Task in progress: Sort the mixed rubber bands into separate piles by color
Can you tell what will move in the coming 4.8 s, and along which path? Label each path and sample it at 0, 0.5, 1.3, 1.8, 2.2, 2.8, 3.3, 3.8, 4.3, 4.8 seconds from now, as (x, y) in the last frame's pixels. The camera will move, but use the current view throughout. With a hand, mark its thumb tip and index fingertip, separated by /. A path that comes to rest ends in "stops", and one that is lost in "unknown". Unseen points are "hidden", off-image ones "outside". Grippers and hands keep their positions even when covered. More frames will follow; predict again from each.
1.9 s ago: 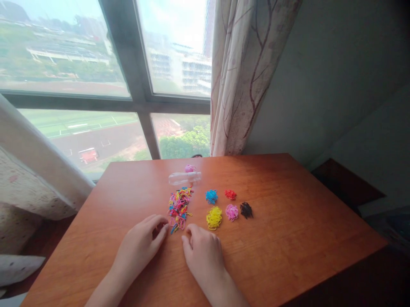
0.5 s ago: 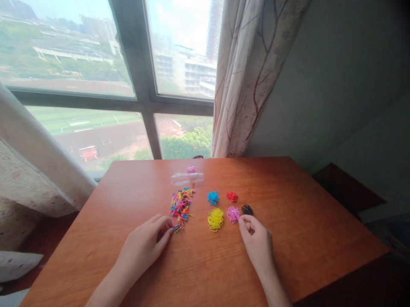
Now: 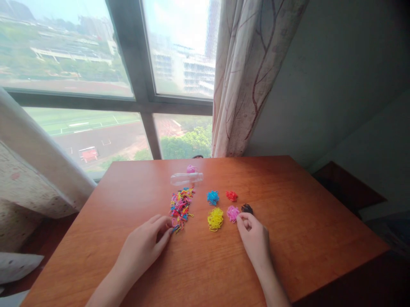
pink rubber band: hidden (169, 224) (172, 227) (172, 228) (173, 226) (230, 210) hidden hidden hidden hidden
left hand: (170, 230)/(173, 230) (169, 227)/(171, 226) (168, 225)/(169, 226) (168, 230)/(171, 231) (170, 228)/(170, 229) (224, 214)/(226, 216) (221, 210)/(225, 207) (175, 217)/(176, 220) (173, 226)/(175, 230) (174, 227)/(175, 231)
right hand: (238, 217)/(237, 221) (225, 226)/(222, 231) (212, 236)/(208, 244) (212, 236)/(208, 244) (211, 237)/(208, 245) (213, 242)/(207, 244) (212, 238)/(206, 242) (208, 241)/(205, 248) (185, 233)/(184, 230) (188, 229)/(184, 229)

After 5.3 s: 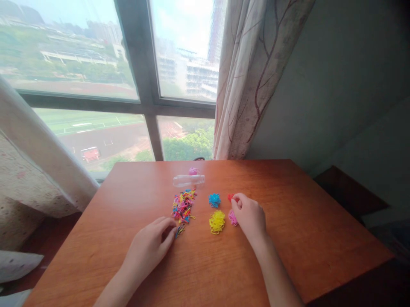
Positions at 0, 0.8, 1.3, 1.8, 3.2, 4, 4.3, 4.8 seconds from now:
blue rubber band: (177, 233) (177, 233) (177, 232) (178, 230) (211, 196) (206, 198) stops
left hand: (175, 230)/(178, 233) (175, 232)/(178, 234) (172, 236)/(174, 239) (170, 232)/(169, 238) (207, 201)/(206, 204) (178, 220)/(178, 223) (174, 225)/(175, 228) (175, 227)/(176, 229)
right hand: (233, 201)/(232, 204) (222, 212)/(220, 217) (202, 246)/(200, 255) (202, 248)/(199, 256) (202, 251)/(197, 254) (196, 245)/(192, 244) (187, 237)/(183, 235) (195, 236)/(190, 236)

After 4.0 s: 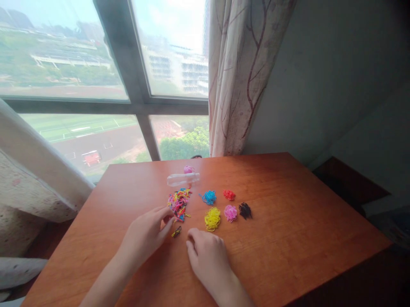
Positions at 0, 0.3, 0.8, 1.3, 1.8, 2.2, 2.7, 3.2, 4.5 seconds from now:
black rubber band: (176, 234) (176, 233) (183, 236) (249, 212) (249, 208) hidden hidden hidden hidden
yellow rubber band: (176, 232) (176, 232) (176, 232) (176, 232) (176, 232) (176, 232) (176, 232) (176, 232) (213, 226)
left hand: (173, 220)/(174, 222) (169, 224)/(172, 227) (170, 226)/(172, 229) (170, 227)/(171, 229) (170, 227)/(171, 229) (170, 229)/(172, 231) (174, 232)/(176, 238) (172, 231)/(177, 233) (176, 229)/(181, 232)
right hand: (193, 243)/(189, 243) (184, 236)/(180, 234) (191, 234)/(186, 235) (253, 214)/(251, 215) (252, 208)/(251, 209) (241, 216)/(239, 217) (208, 239)/(202, 241) (203, 243)/(198, 247) (219, 231)/(214, 231)

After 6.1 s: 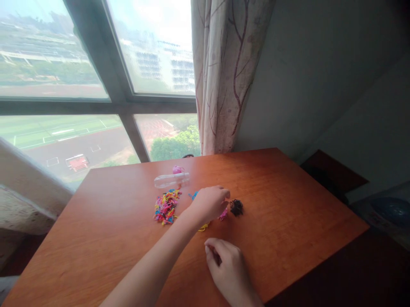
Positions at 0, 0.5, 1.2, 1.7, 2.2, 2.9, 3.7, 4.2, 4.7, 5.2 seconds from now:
red rubber band: hidden hidden hidden hidden (177, 225) (176, 224) (180, 221) (221, 190) stops
left hand: (224, 203)/(227, 201) (159, 206)/(161, 202) (159, 211)/(166, 202) (158, 224)/(165, 212) (156, 229)/(162, 214) (160, 229)/(166, 223) (163, 233)/(169, 233) stops
right hand: (211, 248)/(204, 249) (192, 248)/(186, 250) (174, 205)/(169, 194) (178, 225)/(170, 216) (181, 234)/(172, 222) (180, 229)/(172, 223) (187, 224)/(181, 225) (226, 191)/(222, 191) (226, 196)/(221, 195) (214, 184)/(212, 185)

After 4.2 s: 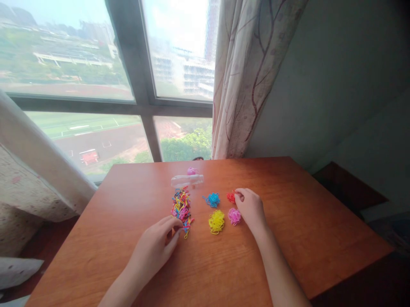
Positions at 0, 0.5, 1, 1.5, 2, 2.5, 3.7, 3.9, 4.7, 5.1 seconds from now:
blue rubber band: (184, 227) (184, 227) (184, 227) (184, 227) (186, 227) (217, 197) hidden hidden hidden hidden
yellow rubber band: (186, 235) (186, 235) (186, 235) (186, 235) (186, 235) (186, 235) (186, 235) (185, 235) (193, 241) (193, 241)
left hand: (178, 231)/(183, 233) (178, 231)/(183, 233) (178, 232)/(183, 233) (178, 231)/(184, 233) (181, 231)/(186, 233) (213, 204)/(216, 207) (178, 218)/(179, 220) (176, 228)/(177, 230) (177, 231)/(181, 234) (178, 232)/(181, 236)
right hand: (239, 195)/(234, 195) (238, 200)/(233, 199) (226, 187)/(224, 188) (235, 190)/(231, 192) (228, 201)/(224, 203) (202, 251)/(193, 253) (194, 248)/(192, 249) (188, 244)/(187, 239) (217, 232)/(214, 240) (198, 248)/(195, 252)

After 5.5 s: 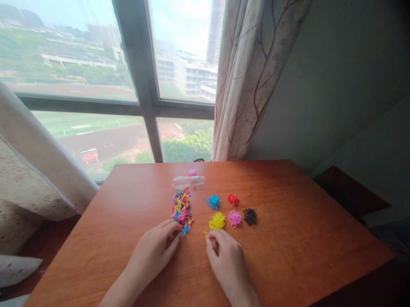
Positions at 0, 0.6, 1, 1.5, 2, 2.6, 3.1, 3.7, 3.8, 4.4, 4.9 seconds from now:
yellow rubber band: (206, 235) (217, 225) (209, 224) (209, 224) (209, 224) hidden hidden hidden hidden hidden hidden
left hand: (178, 235)/(182, 238) (180, 238)/(185, 242) (179, 236)/(183, 240) (181, 236)/(181, 240) (176, 231)/(178, 234) (179, 231)/(180, 233) (179, 231)/(180, 234) (176, 230)/(177, 231) (178, 229)/(179, 231) (177, 236)/(181, 238) (175, 235)/(180, 238)
right hand: (212, 239)/(208, 245) (221, 227)/(217, 231) (218, 231)/(213, 235) (202, 253)/(198, 260) (202, 253)/(199, 260) (198, 240)/(192, 229) (198, 233)/(192, 234) (198, 233)/(194, 234) (198, 234)/(193, 236) (198, 233)/(191, 236) (200, 235)/(194, 238)

